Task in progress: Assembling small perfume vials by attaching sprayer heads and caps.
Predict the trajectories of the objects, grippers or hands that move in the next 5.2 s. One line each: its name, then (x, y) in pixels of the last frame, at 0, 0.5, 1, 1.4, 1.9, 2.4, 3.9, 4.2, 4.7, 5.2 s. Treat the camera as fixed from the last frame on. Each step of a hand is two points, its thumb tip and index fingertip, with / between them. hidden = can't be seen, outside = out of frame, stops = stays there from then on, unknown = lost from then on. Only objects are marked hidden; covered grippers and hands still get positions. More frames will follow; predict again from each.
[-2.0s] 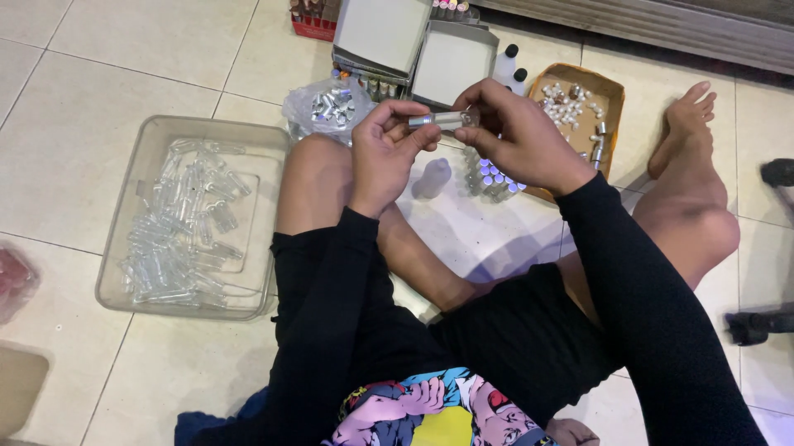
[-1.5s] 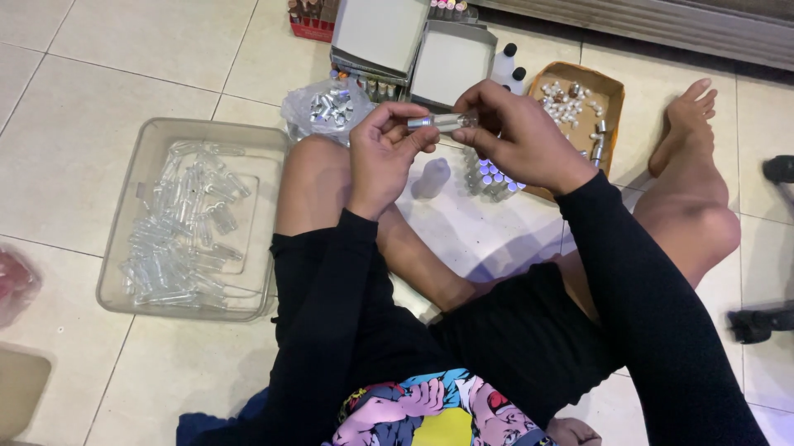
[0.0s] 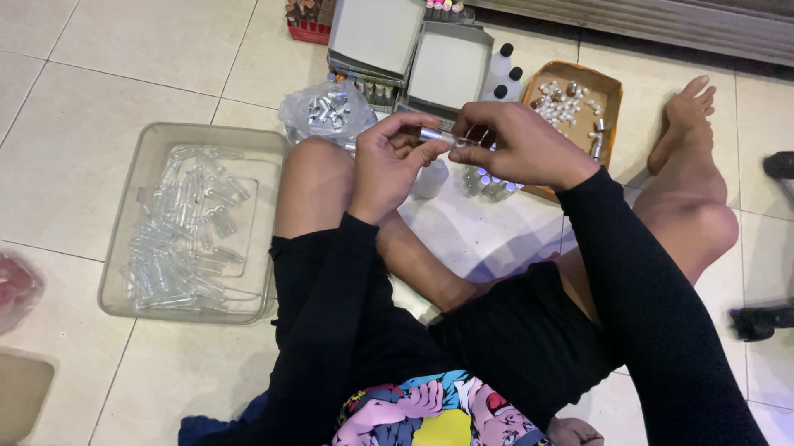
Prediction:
glass perfume vial with silver cap: (452, 139) (496, 91) (406, 157) (435, 113) (484, 79) (483, 96) (404, 159) (450, 110) (453, 122) (408, 160)
left hand: (449, 142)/(435, 119) (395, 107)/(392, 93) (352, 110)/(391, 85) (345, 110)/(389, 81) (330, 117)/(369, 86) (343, 115)/(380, 87) (349, 120)/(366, 90) (347, 120)/(359, 87) (347, 119)/(369, 88) (353, 121)/(368, 91)
right hand: (450, 156)/(457, 143) (483, 118)/(497, 65) (394, 163)/(398, 140) (424, 111)/(436, 84) (468, 80)/(498, 44) (473, 86)/(494, 79) (397, 165)/(390, 129) (445, 112)/(452, 83) (445, 128)/(465, 94) (392, 175)/(407, 125)

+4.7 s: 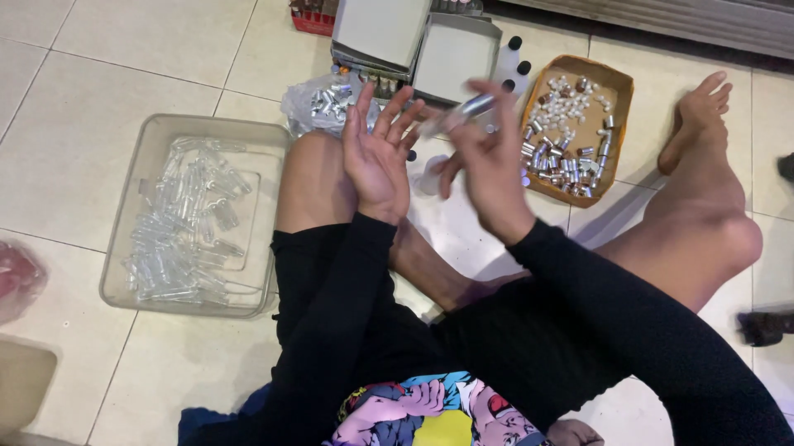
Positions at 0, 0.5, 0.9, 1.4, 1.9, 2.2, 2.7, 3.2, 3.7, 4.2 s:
glass perfume vial with silver cap: (457, 118) (410, 156) (449, 124) (416, 157) (409, 150) (449, 111) (407, 156) (414, 160) (413, 156) (426, 131)
left hand: (348, 113)/(372, 81) (355, 115)/(371, 84) (351, 117)/(373, 83) (366, 119)/(383, 79) (365, 117)/(385, 82) (347, 114)/(368, 76) (360, 117)/(382, 80) (375, 118)/(405, 91) (371, 116)/(400, 87) (366, 114)/(391, 79)
right hand: (449, 124)/(470, 89) (393, 172)/(410, 120) (436, 121)/(457, 110) (401, 170)/(411, 135) (398, 163)/(404, 107) (436, 120)/(466, 68) (394, 169)/(406, 112) (412, 159)/(412, 144) (408, 149)/(413, 142) (434, 109)/(437, 119)

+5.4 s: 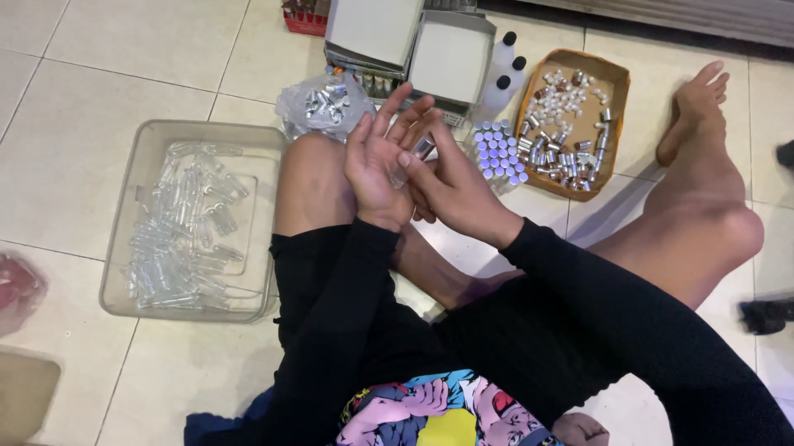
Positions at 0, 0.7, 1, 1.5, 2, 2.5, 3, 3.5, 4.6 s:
glass perfume vial with silver cap: (412, 161) (474, 104) (419, 144) (442, 118) (462, 98) (469, 99) (426, 132) (400, 163) (470, 95)
left hand: (367, 117)/(410, 88) (358, 117)/(402, 87) (367, 122)/(411, 91) (359, 119)/(400, 85) (340, 114)/(377, 76) (336, 116)/(366, 76) (330, 118)/(359, 79) (344, 120)/(380, 82) (344, 114)/(384, 78)
right hand: (401, 158)/(406, 112) (490, 75)/(475, 95) (401, 152)/(418, 91) (427, 122)/(441, 82) (456, 96)/(467, 49) (478, 81)/(477, 63) (422, 125)/(431, 95) (393, 166)/(396, 132) (452, 101)/(479, 65)

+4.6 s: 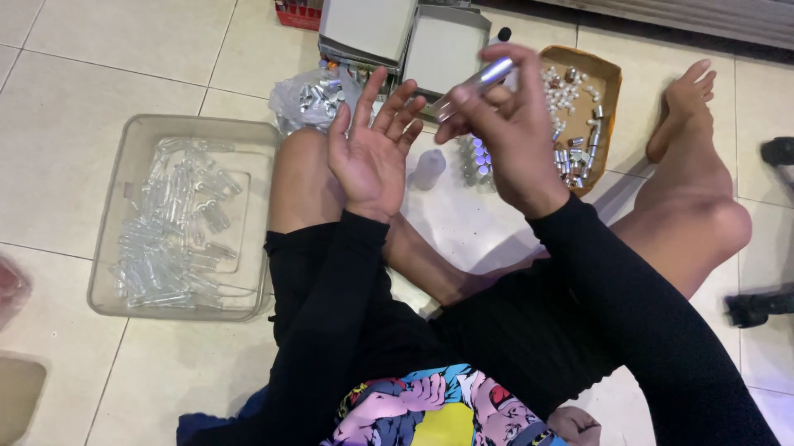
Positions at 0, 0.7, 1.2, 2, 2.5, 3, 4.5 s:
glass perfume vial with silver cap: (473, 89) (405, 152) (403, 146) (414, 154) (402, 157) (403, 153) (429, 120)
left hand: (343, 107)/(384, 72) (337, 114)/(355, 82) (332, 117)/(334, 85) (362, 116)/(395, 92) (340, 121)/(373, 92) (336, 117)/(367, 93) (346, 112)/(374, 74)
right hand: (454, 95)/(481, 59) (392, 161)/(403, 120) (391, 156)/(403, 107) (400, 171)/(414, 117) (389, 168)/(401, 125) (387, 162)/(398, 110) (426, 123)/(435, 96)

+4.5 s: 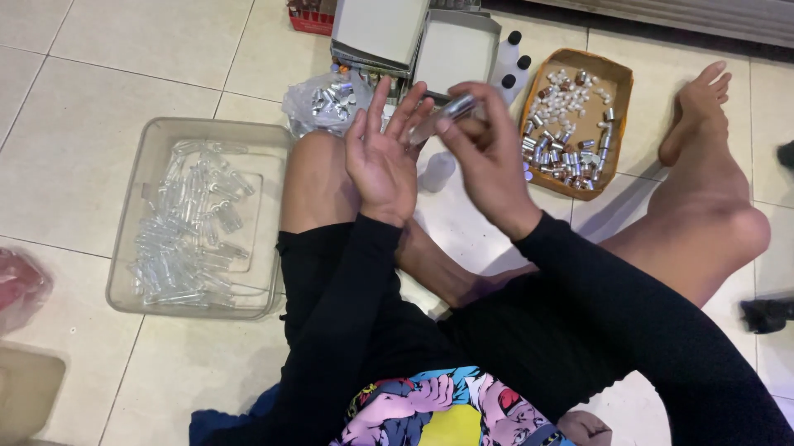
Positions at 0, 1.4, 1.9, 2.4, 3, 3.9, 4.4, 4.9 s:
glass perfume vial with silver cap: (442, 120) (490, 89) (482, 95) (510, 99) (428, 164) (426, 159) (417, 160) (412, 155)
left hand: (360, 114)/(387, 76) (362, 114)/(393, 76) (357, 116)/(386, 78) (356, 114)/(388, 78) (385, 122)/(412, 87) (383, 118)/(413, 85) (365, 117)/(391, 84) (354, 120)/(369, 90)
right hand: (439, 123)/(448, 97) (477, 90)/(502, 49) (463, 99)/(495, 79) (515, 81)/(523, 85) (401, 168)/(427, 140) (411, 162)/(422, 128) (407, 169)/(410, 123) (404, 155)/(407, 121)

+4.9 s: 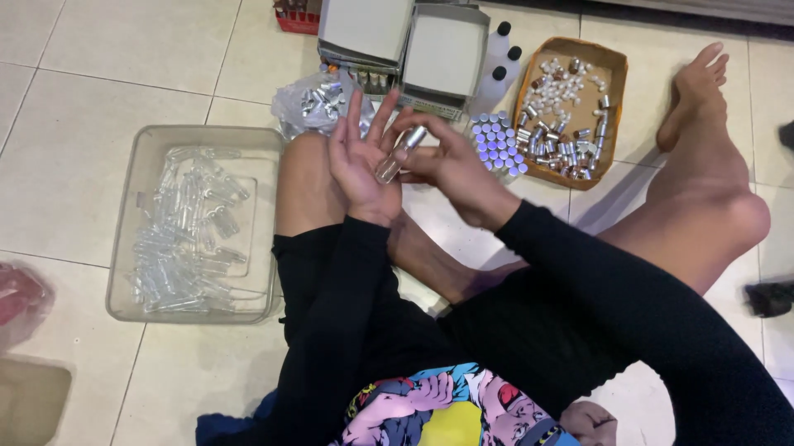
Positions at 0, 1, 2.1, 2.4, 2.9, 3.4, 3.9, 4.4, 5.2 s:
glass perfume vial with silver cap: (401, 154) (427, 142) (476, 88) (430, 127) (444, 113) (461, 97) (498, 80) (500, 95) (471, 102)
left hand: (341, 120)/(356, 89) (360, 115)/(358, 77) (337, 117)/(331, 80) (351, 117)/(344, 83) (351, 117)/(340, 81) (346, 118)/(340, 81) (349, 119)/(350, 84) (350, 121)/(358, 88) (350, 117)/(354, 79)
right hand: (393, 154)/(395, 119) (428, 137)/(430, 132) (468, 82)/(491, 63) (418, 132)/(438, 100) (439, 109)/(448, 83) (444, 101)/(462, 75) (477, 78)/(508, 55) (492, 84)/(518, 66) (462, 87)/(476, 77)

